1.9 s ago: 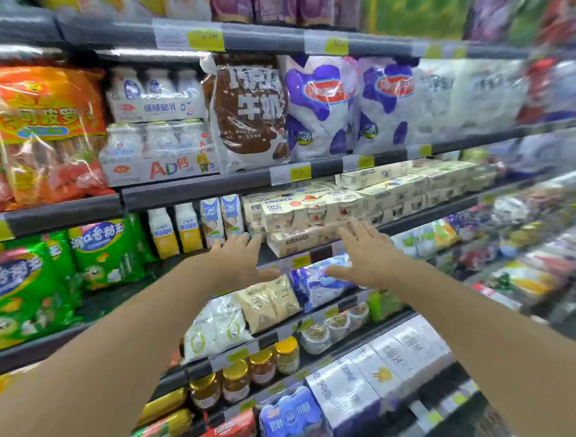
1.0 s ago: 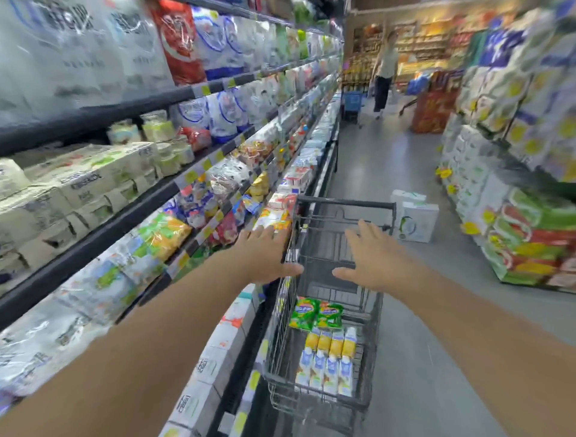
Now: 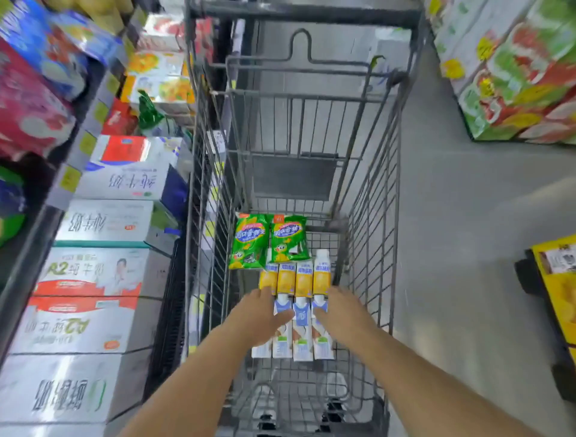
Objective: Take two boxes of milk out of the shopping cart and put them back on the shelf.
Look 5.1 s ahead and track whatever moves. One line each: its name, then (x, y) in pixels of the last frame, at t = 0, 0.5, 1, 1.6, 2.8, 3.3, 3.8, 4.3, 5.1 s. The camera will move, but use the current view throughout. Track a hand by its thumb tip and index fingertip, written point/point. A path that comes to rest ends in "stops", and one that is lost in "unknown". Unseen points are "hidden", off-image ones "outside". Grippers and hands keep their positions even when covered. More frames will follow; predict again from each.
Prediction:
blue and white milk carton: (262, 335) (265, 324) (264, 328) (188, 264) hidden hidden hidden hidden hidden
blue and white milk carton: (322, 330) (321, 325) (319, 328) (306, 253) hidden hidden hidden hidden hidden
left hand: (291, 311)/(268, 291) (274, 321)/(258, 321) (276, 329)/(265, 332) (216, 251)/(198, 254) unknown
right hand: (313, 309)/(321, 306) (310, 323)/(318, 325) (306, 327)/(323, 326) (286, 256)/(302, 240) unknown

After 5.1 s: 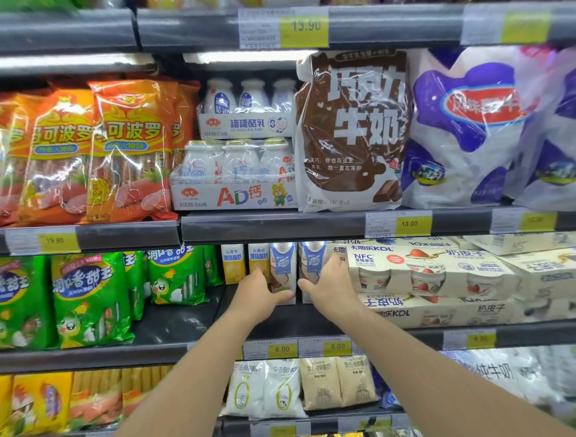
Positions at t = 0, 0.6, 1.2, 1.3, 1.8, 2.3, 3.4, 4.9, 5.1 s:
blue and white milk carton: (284, 271) (282, 258) stops
blue and white milk carton: (313, 270) (316, 253) stops
left hand: (294, 293)/(272, 276) (390, 336)/(357, 283) outside outside outside outside outside outside outside
right hand: (301, 279)/(327, 258) (405, 319)/(413, 289) outside unknown

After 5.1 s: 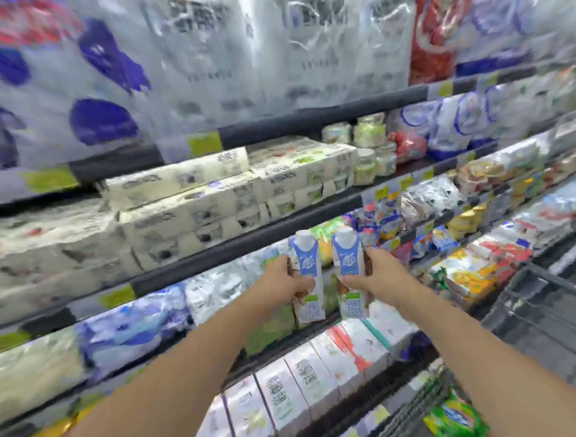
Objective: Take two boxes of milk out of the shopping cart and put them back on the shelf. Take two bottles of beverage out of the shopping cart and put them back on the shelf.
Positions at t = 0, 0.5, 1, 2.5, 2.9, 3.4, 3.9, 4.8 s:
blue and white milk carton: (307, 277) outside outside outside stops
blue and white milk carton: (350, 273) outside outside outside outside stops
left hand: (306, 285)/(296, 277) outside outside outside outside (233, 375)/(235, 319) outside/(474, 396) outside
right hand: (333, 275)/(339, 264) outside outside outside (0, 365)/(50, 302) (302, 397)/(340, 343) outside outside

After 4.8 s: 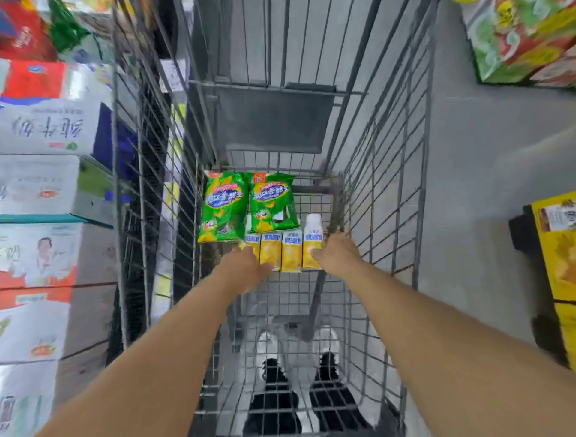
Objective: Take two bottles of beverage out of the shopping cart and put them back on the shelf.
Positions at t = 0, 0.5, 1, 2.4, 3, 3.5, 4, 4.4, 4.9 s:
yellow and white yogurt bottle: (251, 246) (253, 245) (254, 261) hidden hidden hidden hidden hidden hidden
left hand: (270, 261)/(246, 257) (261, 241)/(241, 250) (264, 261)/(248, 272) unknown
right hand: (315, 252)/(321, 255) (305, 241)/(319, 244) (304, 248)/(315, 251) unknown

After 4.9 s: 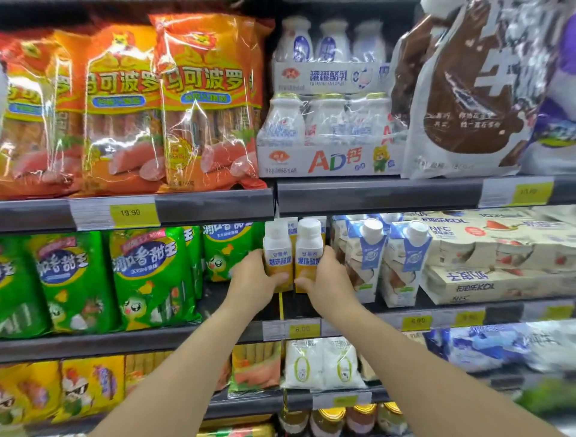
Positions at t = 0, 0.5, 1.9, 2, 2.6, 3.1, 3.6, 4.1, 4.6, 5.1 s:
yellow and white yogurt bottle: (278, 256) (282, 254) (290, 249) stops
yellow and white yogurt bottle: (309, 256) (311, 254) (321, 247) stops
left hand: (287, 275)/(275, 257) (289, 269)/(276, 251) (296, 264)/(285, 247) (296, 264)/(285, 248) (300, 302)/(278, 272) (552, 384)/(493, 315) outside outside outside outside
right hand: (301, 278)/(312, 259) (311, 285)/(335, 251) (299, 289)/(333, 250) (299, 289)/(333, 250) (297, 309)/(313, 296) outside outside unknown

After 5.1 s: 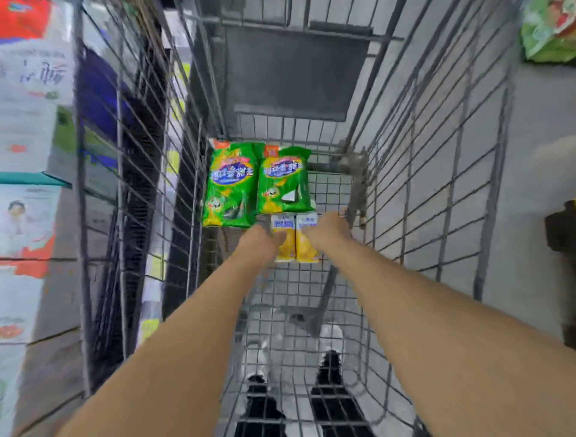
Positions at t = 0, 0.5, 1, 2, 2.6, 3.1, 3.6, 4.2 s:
yellow and white yogurt bottle: (284, 236) (281, 244) (258, 275) hidden hidden hidden hidden hidden
yellow and white yogurt bottle: (307, 236) (305, 244) (308, 261) hidden hidden hidden hidden hidden
left hand: (286, 232)/(273, 245) (289, 241)/(269, 246) (272, 279)/(267, 283) unknown
right hand: (302, 227)/(312, 232) (288, 245)/(299, 240) (291, 275)/(302, 262) unknown

